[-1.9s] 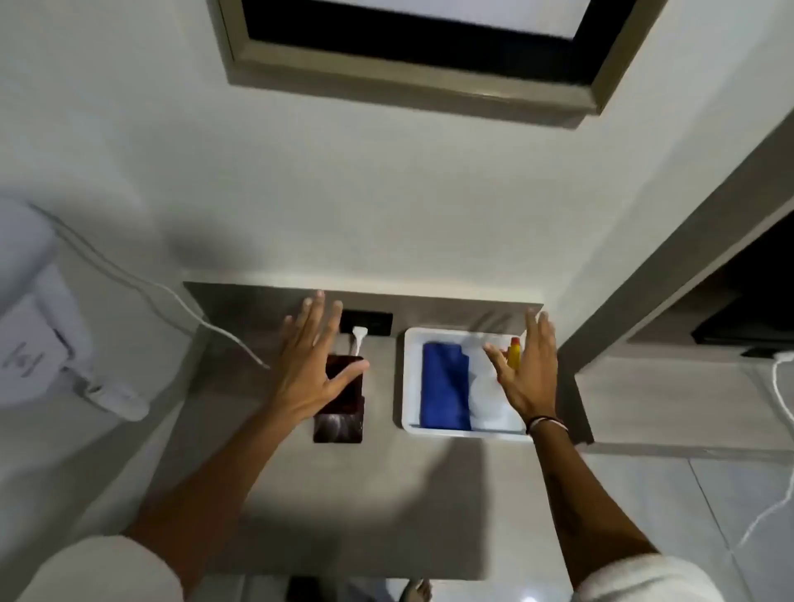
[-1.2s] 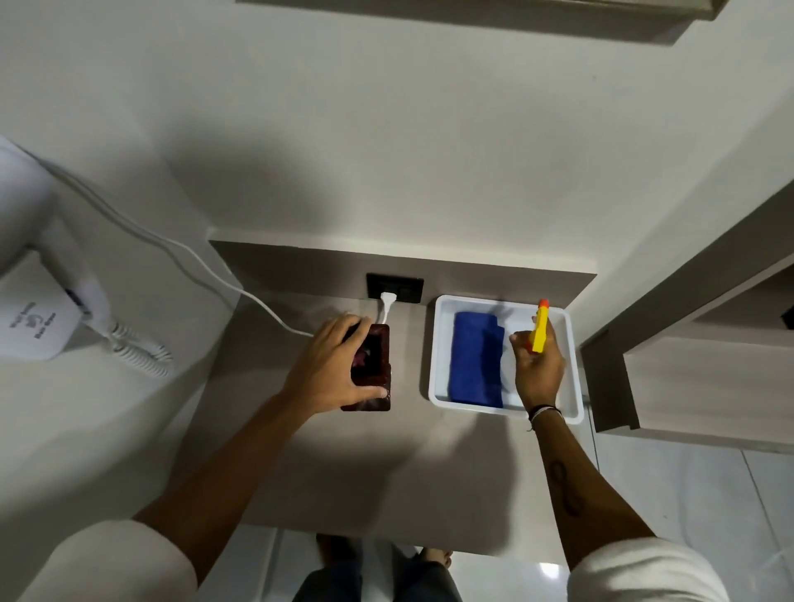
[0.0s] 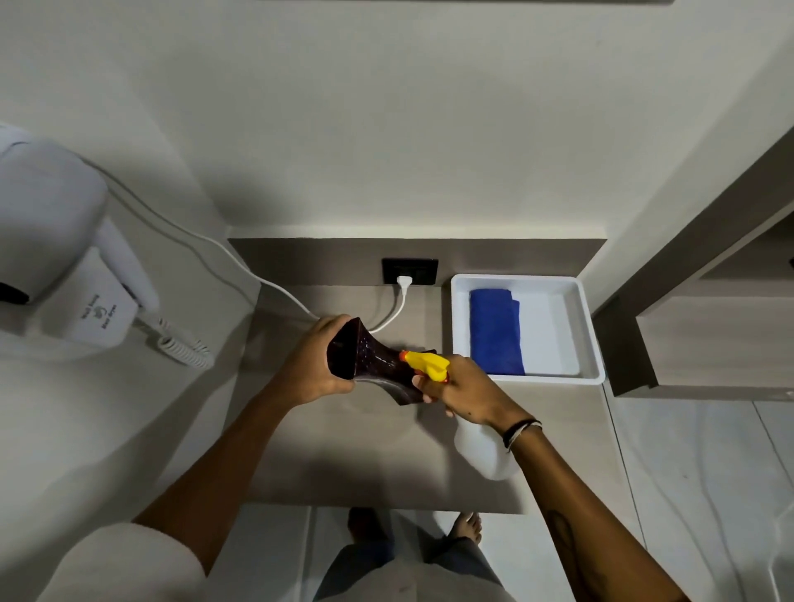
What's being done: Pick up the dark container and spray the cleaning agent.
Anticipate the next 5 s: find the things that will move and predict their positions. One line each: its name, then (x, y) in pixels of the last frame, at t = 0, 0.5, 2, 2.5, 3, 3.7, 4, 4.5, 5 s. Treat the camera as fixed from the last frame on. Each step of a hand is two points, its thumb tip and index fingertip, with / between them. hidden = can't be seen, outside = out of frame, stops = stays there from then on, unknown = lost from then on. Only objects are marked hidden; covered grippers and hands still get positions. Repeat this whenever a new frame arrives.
dark red container: (380, 364) (366, 364) (366, 375) (358, 372) (373, 370) (359, 371) (371, 369) (370, 383) (374, 383)
white spray bottle with yellow nozzle: (469, 422) (487, 423) (482, 424) (444, 419) (491, 409) (452, 421) (491, 416) (470, 429) (492, 428)
left hand: (354, 389)/(355, 324) (348, 344)/(335, 329) (345, 354)/(324, 348) (347, 350)/(343, 342) (355, 406)/(352, 338) (346, 346)/(322, 364) (357, 380)/(345, 339) (364, 353)/(333, 358) (367, 343)/(326, 357)
right hand: (415, 375)/(407, 354) (423, 384)/(430, 383) (424, 386)/(430, 384) (380, 383)/(380, 376) (430, 383)/(441, 382) (386, 383)/(386, 373) (424, 391)/(431, 386) (408, 393)/(418, 394) (429, 407)/(440, 407)

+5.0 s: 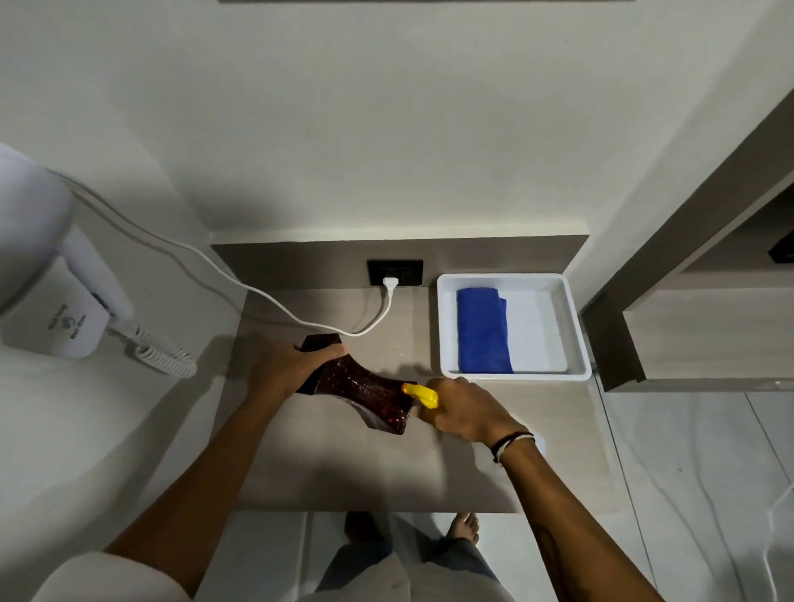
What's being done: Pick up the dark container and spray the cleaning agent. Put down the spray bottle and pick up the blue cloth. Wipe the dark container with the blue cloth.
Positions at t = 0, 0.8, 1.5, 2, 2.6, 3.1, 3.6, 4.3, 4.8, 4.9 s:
dark red container: (357, 385) (385, 351) (395, 351) (392, 349) (361, 364) (352, 374) (350, 369) (357, 375) (348, 376) (348, 373)
white spray bottle with yellow nozzle: (479, 427) (541, 307) (550, 317) stops
blue cloth: (484, 330) (484, 330) (484, 330) (479, 320) (408, 368) (324, 380) (346, 382) (406, 401) (395, 376) (369, 380)
left hand: (349, 345)/(310, 361) (393, 381)/(370, 309) (410, 379)/(386, 306) (400, 381)/(382, 315) (346, 395)/(335, 329) (328, 399)/(323, 339) (328, 399)/(321, 336) (334, 425)/(324, 336) (324, 414)/(318, 348) (326, 413)/(319, 347)
right hand: (413, 408)/(425, 407) (543, 277)/(544, 265) (470, 312)/(485, 279) (455, 327)/(472, 296) (426, 365)/(421, 323) (333, 405)/(330, 348) (358, 403)/(356, 348) (421, 382)/(432, 346) (397, 410)/(391, 355) (373, 415)/(370, 354)

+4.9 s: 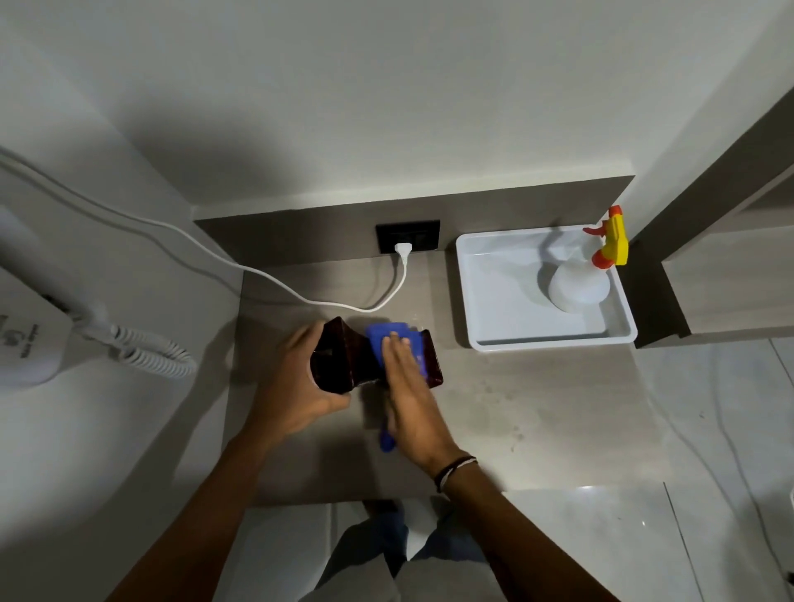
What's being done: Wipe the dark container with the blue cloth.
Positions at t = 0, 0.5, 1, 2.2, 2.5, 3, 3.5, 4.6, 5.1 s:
dark red container: (370, 357) (381, 362) (368, 367) (368, 355) (383, 355) (371, 357) (375, 349) (388, 344) (399, 336)
blue cloth: (395, 362) (340, 381) (433, 391) (392, 361) (347, 367) (434, 391) (422, 358) (375, 354) (489, 333)
left hand: (350, 404)/(334, 330) (347, 400)/(322, 337) (351, 343)/(312, 299) (347, 395)/(320, 325) (355, 381)/(330, 321) (356, 344)/(334, 340) (351, 386)/(335, 305) (359, 383)/(340, 304) (396, 374)/(383, 293)
right hand: (402, 400)/(394, 334) (364, 423)/(342, 356) (456, 376)/(441, 345) (410, 397)/(390, 339) (365, 403)/(352, 334) (455, 376)/(440, 342) (435, 366)/(434, 312) (389, 389)/(381, 328) (513, 336)/(507, 289)

